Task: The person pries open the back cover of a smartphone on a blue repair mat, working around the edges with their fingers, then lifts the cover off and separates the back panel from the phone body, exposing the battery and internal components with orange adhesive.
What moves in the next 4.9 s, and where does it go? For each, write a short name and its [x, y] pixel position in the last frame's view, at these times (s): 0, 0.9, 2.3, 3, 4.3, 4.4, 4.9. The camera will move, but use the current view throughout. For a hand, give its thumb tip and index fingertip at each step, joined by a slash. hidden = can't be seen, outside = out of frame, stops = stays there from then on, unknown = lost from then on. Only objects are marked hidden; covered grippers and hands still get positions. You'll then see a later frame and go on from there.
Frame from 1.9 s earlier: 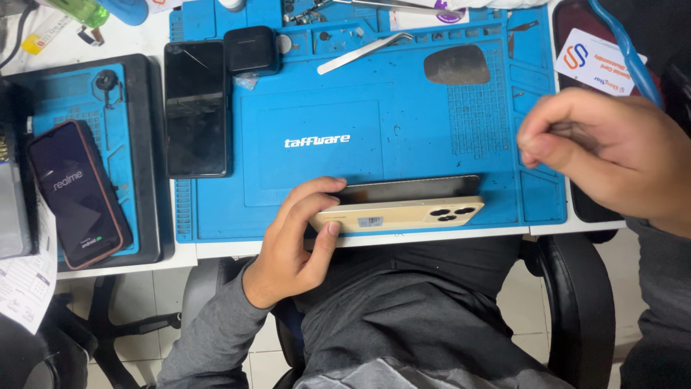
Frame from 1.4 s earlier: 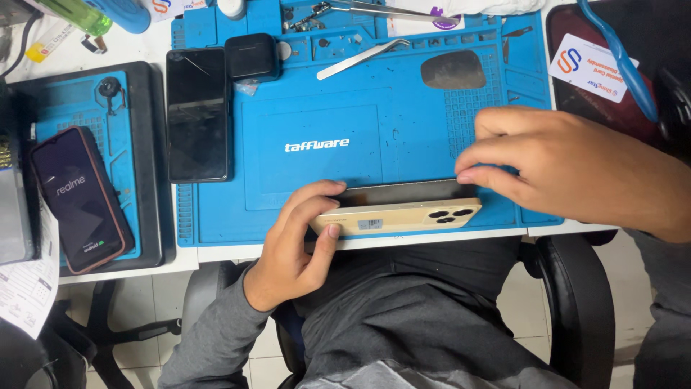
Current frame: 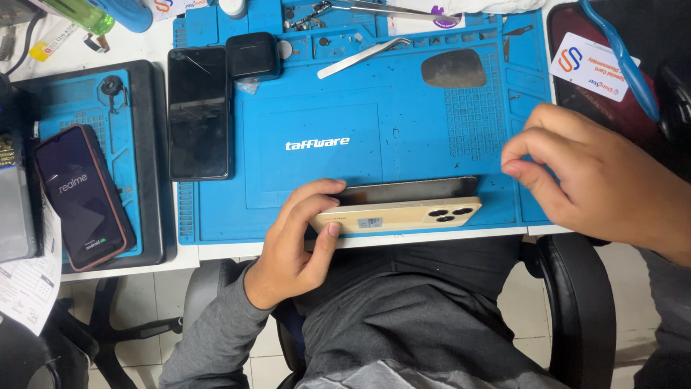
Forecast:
right hand: [505, 178]/[513, 167] [549, 159]/[551, 153] [477, 190]/[473, 176] [498, 182]/[497, 167] [429, 179]/[416, 171] [425, 180]/[413, 170] [436, 183]/[414, 156]

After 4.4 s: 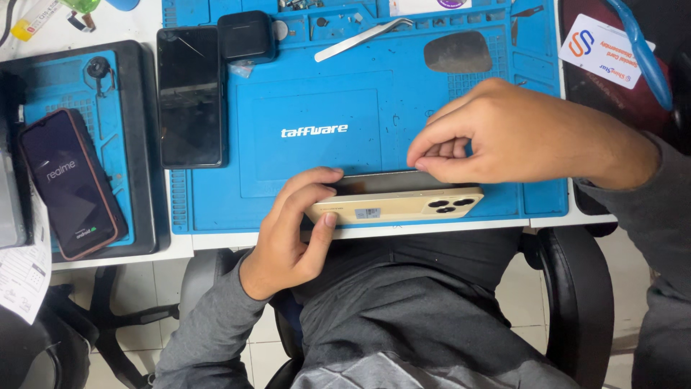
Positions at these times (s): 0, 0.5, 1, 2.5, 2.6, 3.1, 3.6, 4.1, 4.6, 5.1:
right hand: [423, 170]/[411, 160] [435, 174]/[412, 145] [461, 175]/[430, 145] [484, 171]/[470, 151] [480, 169]/[468, 148] [481, 171]/[469, 147] [486, 170]/[480, 151] [483, 168]/[478, 147] [485, 170]/[483, 146] [491, 171]/[486, 147]

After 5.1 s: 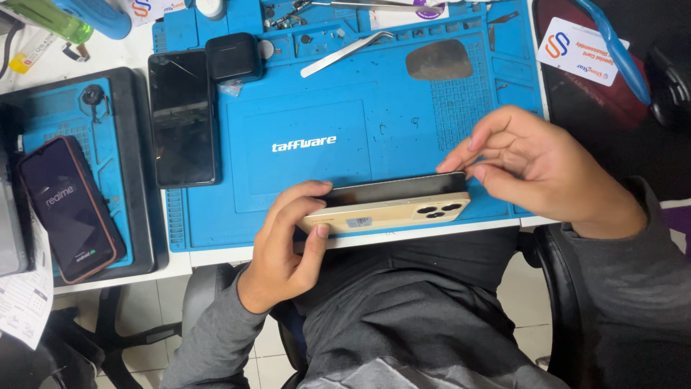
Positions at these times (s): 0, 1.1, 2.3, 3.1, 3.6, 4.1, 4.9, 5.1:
gold smartphone with partly separated panels: [384, 206] [383, 206] [382, 207] [382, 207] [383, 207] [383, 206] [375, 206] [369, 207]
left hand: [321, 223]/[317, 203] [320, 223]/[319, 204] [319, 222]/[315, 204] [319, 223]/[317, 205] [320, 222]/[318, 204] [321, 223]/[318, 205] [309, 223]/[307, 202] [309, 222]/[301, 195]
right hand: [478, 176]/[471, 154] [472, 177]/[469, 141] [472, 177]/[485, 142] [468, 166]/[465, 158] [471, 167]/[477, 160] [471, 193]/[445, 165] [450, 217]/[427, 184] [446, 219]/[419, 183]

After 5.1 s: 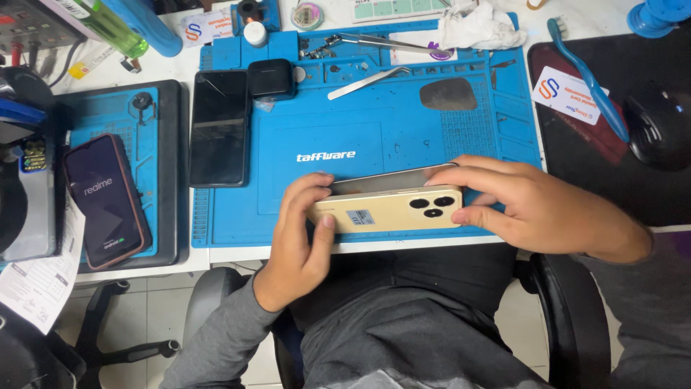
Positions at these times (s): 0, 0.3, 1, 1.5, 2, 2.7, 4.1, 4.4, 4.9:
gold smartphone with partly separated panels: [387, 204] [362, 208] [342, 218] [332, 214] [329, 216] [321, 213] [311, 213] [318, 216] [314, 219]
left hand: [331, 216]/[327, 189] [392, 232]/[369, 186] [373, 236]/[344, 193] [356, 222]/[344, 188] [356, 226]/[343, 193] [356, 234]/[324, 188] [338, 215]/[334, 191] [339, 221]/[344, 195] [339, 221]/[337, 196]
right hand: [454, 219]/[431, 187] [430, 229]/[399, 194] [411, 179]/[389, 155] [402, 189]/[381, 155] [398, 198]/[381, 156] [395, 190]/[389, 144] [393, 193]/[399, 147] [399, 197]/[406, 150] [408, 199]/[420, 155]

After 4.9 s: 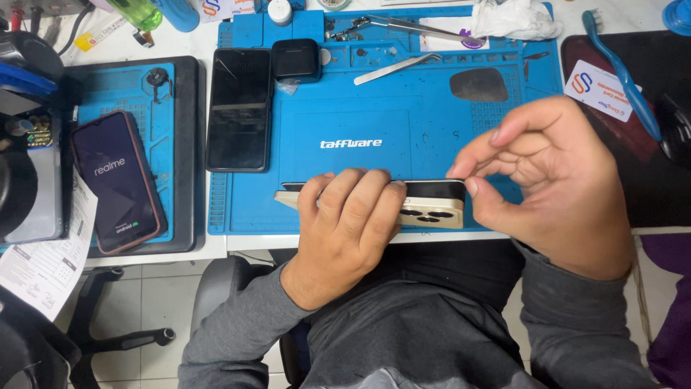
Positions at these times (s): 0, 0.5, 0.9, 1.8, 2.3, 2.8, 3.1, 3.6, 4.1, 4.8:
left hand: [394, 207]/[400, 180] [391, 210]/[400, 182] [392, 207]/[403, 182] [392, 203]/[401, 175] [394, 201]/[398, 172] [397, 207]/[394, 171] [403, 211]/[398, 170] [397, 204]/[399, 170] [398, 203]/[405, 175] [405, 222]/[394, 172]
right hand: [473, 185]/[499, 137] [465, 180]/[489, 127] [471, 182]/[494, 131] [468, 176]/[501, 123] [471, 178]/[510, 134] [472, 178]/[503, 129] [469, 169]/[502, 121] [470, 176]/[500, 125] [471, 179]/[502, 126] [474, 182]/[502, 130]

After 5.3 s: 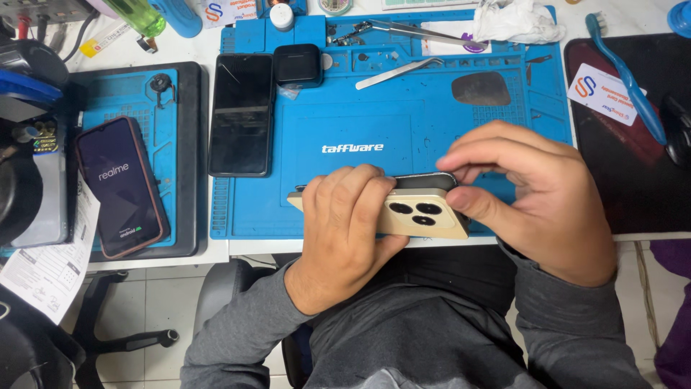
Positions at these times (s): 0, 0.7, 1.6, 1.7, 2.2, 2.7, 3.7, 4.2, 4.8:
left hand: [404, 230]/[389, 176] [401, 228]/[389, 172] [403, 226]/[396, 178] [401, 220]/[403, 181] [404, 221]/[406, 182] [404, 229]/[397, 181] [397, 218]/[398, 182] [397, 215]/[398, 182] [407, 241]/[390, 182]
right hand: [453, 194]/[450, 163] [465, 150]/[473, 156] [452, 176]/[447, 163] [462, 186]/[454, 171] [472, 185]/[461, 173] [473, 182]/[451, 168] [468, 185]/[456, 172] [465, 180]/[458, 169] [468, 178]/[450, 172]

